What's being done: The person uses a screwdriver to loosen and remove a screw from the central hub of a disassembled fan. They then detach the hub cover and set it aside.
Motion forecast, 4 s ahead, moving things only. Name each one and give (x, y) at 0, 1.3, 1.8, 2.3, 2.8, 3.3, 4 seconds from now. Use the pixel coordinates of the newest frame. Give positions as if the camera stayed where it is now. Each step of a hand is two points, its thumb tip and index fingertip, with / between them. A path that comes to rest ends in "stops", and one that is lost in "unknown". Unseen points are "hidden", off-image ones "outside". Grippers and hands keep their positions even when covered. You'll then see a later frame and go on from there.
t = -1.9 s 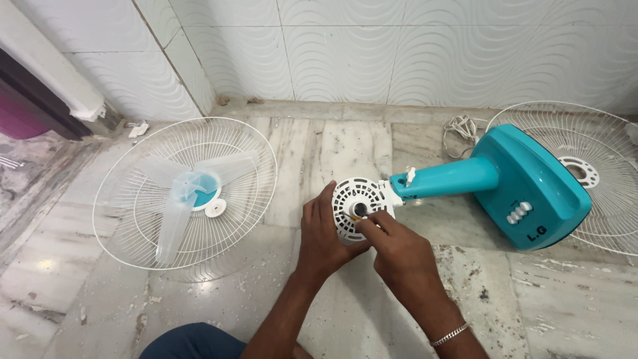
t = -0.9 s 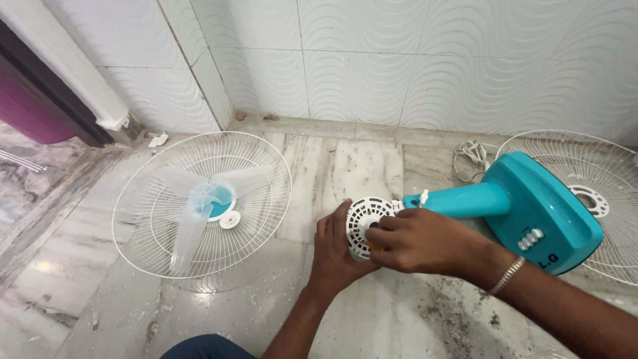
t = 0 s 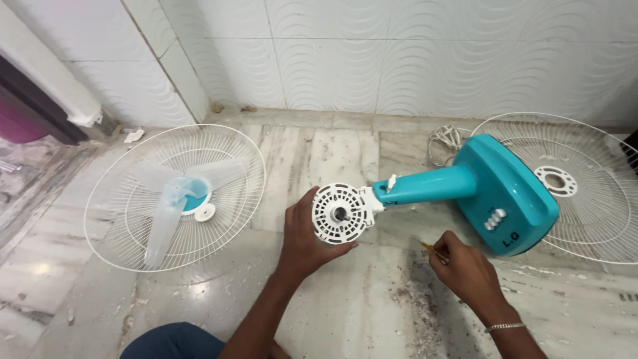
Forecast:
yellow-handled screwdriver: (431, 249) (438, 277) stops
teal table fan body: (447, 183) (439, 185) (434, 183) stops
right hand: (431, 256)/(440, 253) (421, 241)/(428, 233) (345, 225)/(346, 211) (324, 223)/(326, 216) (321, 223)/(327, 216) (324, 216)/(330, 214) (323, 222)/(329, 218)

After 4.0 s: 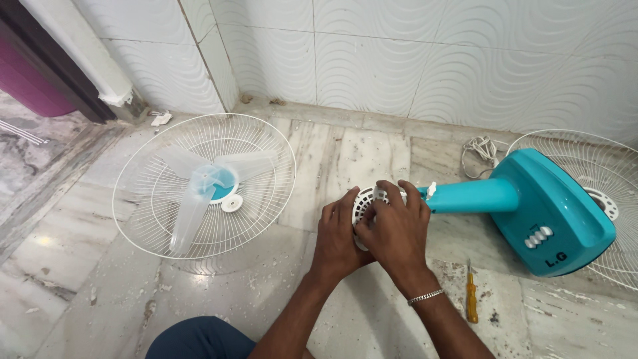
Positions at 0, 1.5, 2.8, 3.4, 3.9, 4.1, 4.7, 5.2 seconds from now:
teal table fan body: (487, 195) (488, 197) (501, 196) (506, 195) (510, 197) stops
white perforated hub cover: (374, 207) (374, 213) (382, 217) stops
small metal screw: hidden hidden (588, 265) outside outside outside outside outside
right hand: (364, 225)/(370, 222) (364, 225)/(370, 216) (580, 272)/(588, 268) outside outside outside outside outside

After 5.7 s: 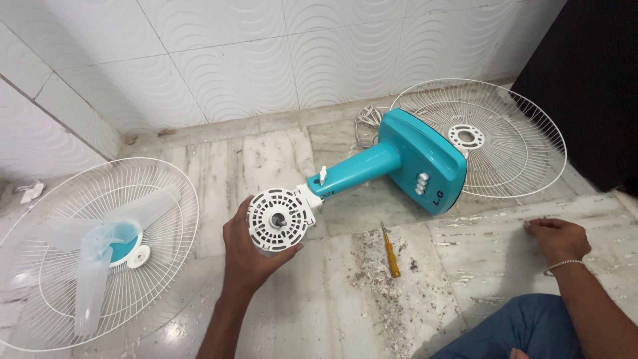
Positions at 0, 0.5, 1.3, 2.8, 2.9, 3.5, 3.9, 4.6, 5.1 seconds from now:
teal table fan body: (377, 161) (376, 160) (373, 162) (367, 164) (371, 164) (380, 175) (374, 177) stops
left hand: (299, 250)/(248, 199) (297, 249)/(247, 198) (299, 251)/(245, 200) (288, 246)/(247, 195) (288, 251)/(249, 196) (288, 259)/(246, 192) (288, 263)/(245, 193) (291, 257)/(244, 194) (289, 256)/(251, 194)
right hand: (525, 227)/(534, 228) (557, 214)/(561, 213) (449, 179)/(453, 169) (435, 191)/(474, 174) (426, 195)/(470, 167) (444, 220)/(480, 202) (411, 212)/(457, 163) (299, 238)/(294, 187) (291, 247)/(294, 192)

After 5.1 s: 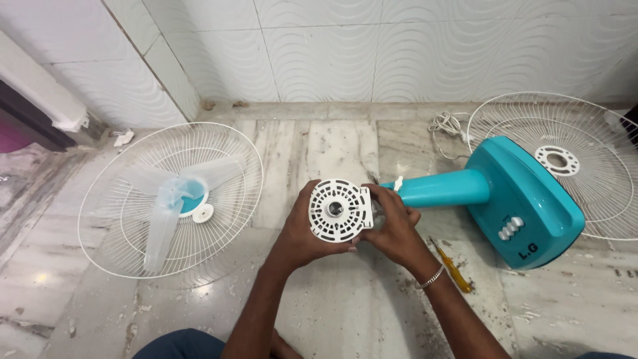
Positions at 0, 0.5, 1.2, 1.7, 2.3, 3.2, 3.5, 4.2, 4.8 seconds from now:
yellow-handled screwdriver: (452, 267) (452, 267) (452, 267) (452, 267) (428, 244) (411, 224) (406, 224) (396, 221) (403, 229)
left hand: (354, 250)/(325, 180) (352, 252)/(318, 180) (353, 251)/(321, 183) (353, 260)/(316, 178) (358, 257)/(318, 182) (359, 235)/(317, 178) (359, 237)/(318, 179) (360, 237)/(321, 182) (358, 231)/(319, 180)
right hand: (352, 241)/(365, 186) (367, 229)/(372, 191) (376, 219)/(374, 199) (453, 252)/(461, 243) (438, 255)/(429, 243) (407, 229)/(409, 217) (401, 231)/(404, 221) (385, 229)/(389, 218) (407, 231)/(402, 227)

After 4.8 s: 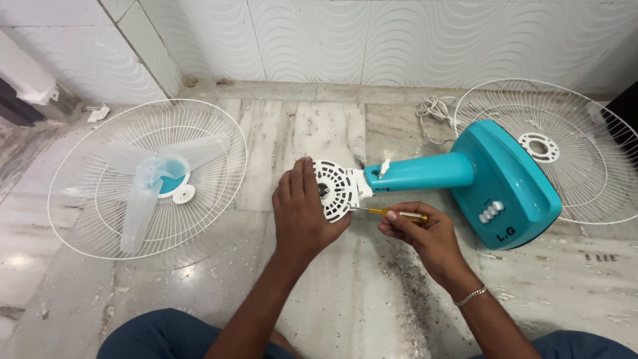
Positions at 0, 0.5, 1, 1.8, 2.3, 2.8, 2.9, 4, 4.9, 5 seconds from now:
yellow-handled screwdriver: (391, 212) (394, 209) (400, 211) (403, 215) (401, 216) (403, 210) (404, 209) (335, 228) (309, 217) (314, 221)
left hand: (346, 213)/(308, 160) (346, 206)/(318, 165) (348, 211)/(328, 171) (353, 212)/(327, 167) (333, 232)/(306, 158) (327, 227)/(306, 159) (326, 231)/(306, 162) (310, 236)/(309, 164) (308, 232)/(312, 165) (308, 231)/(311, 163)
right hand: (395, 214)/(390, 210) (394, 212)/(390, 206) (400, 212)/(401, 209) (396, 221)/(402, 212) (393, 221)/(399, 209) (396, 218)/(401, 203) (397, 216)/(402, 203) (333, 239)/(335, 220) (315, 221)/(325, 219) (305, 220)/(316, 222)

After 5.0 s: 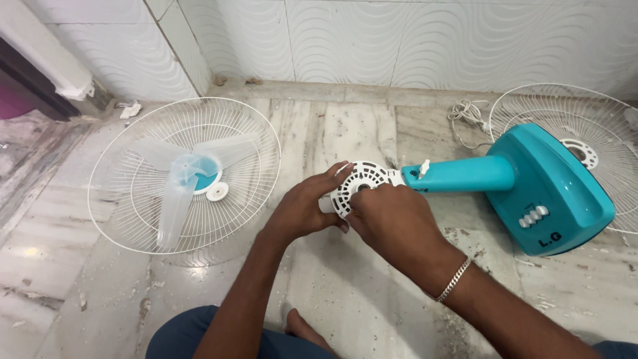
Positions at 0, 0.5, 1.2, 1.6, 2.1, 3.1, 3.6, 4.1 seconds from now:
yellow-handled screwdriver: (359, 222) (374, 237) (379, 225) (382, 232) (387, 225) hidden hidden hidden
left hand: (347, 232)/(353, 164) (348, 229)/(349, 163) (352, 223)/(348, 164) (352, 222)/(347, 166) (350, 217)/(348, 166) (344, 211)/(352, 166) (340, 209)/(355, 166) (337, 213)/(353, 170)
right hand: (350, 221)/(360, 223) (372, 247)/(375, 232) (378, 236)/(379, 218) (375, 236)/(377, 221) (386, 226)/(389, 218) (348, 231)/(379, 164) (355, 221)/(375, 179) (358, 223)/(375, 178)

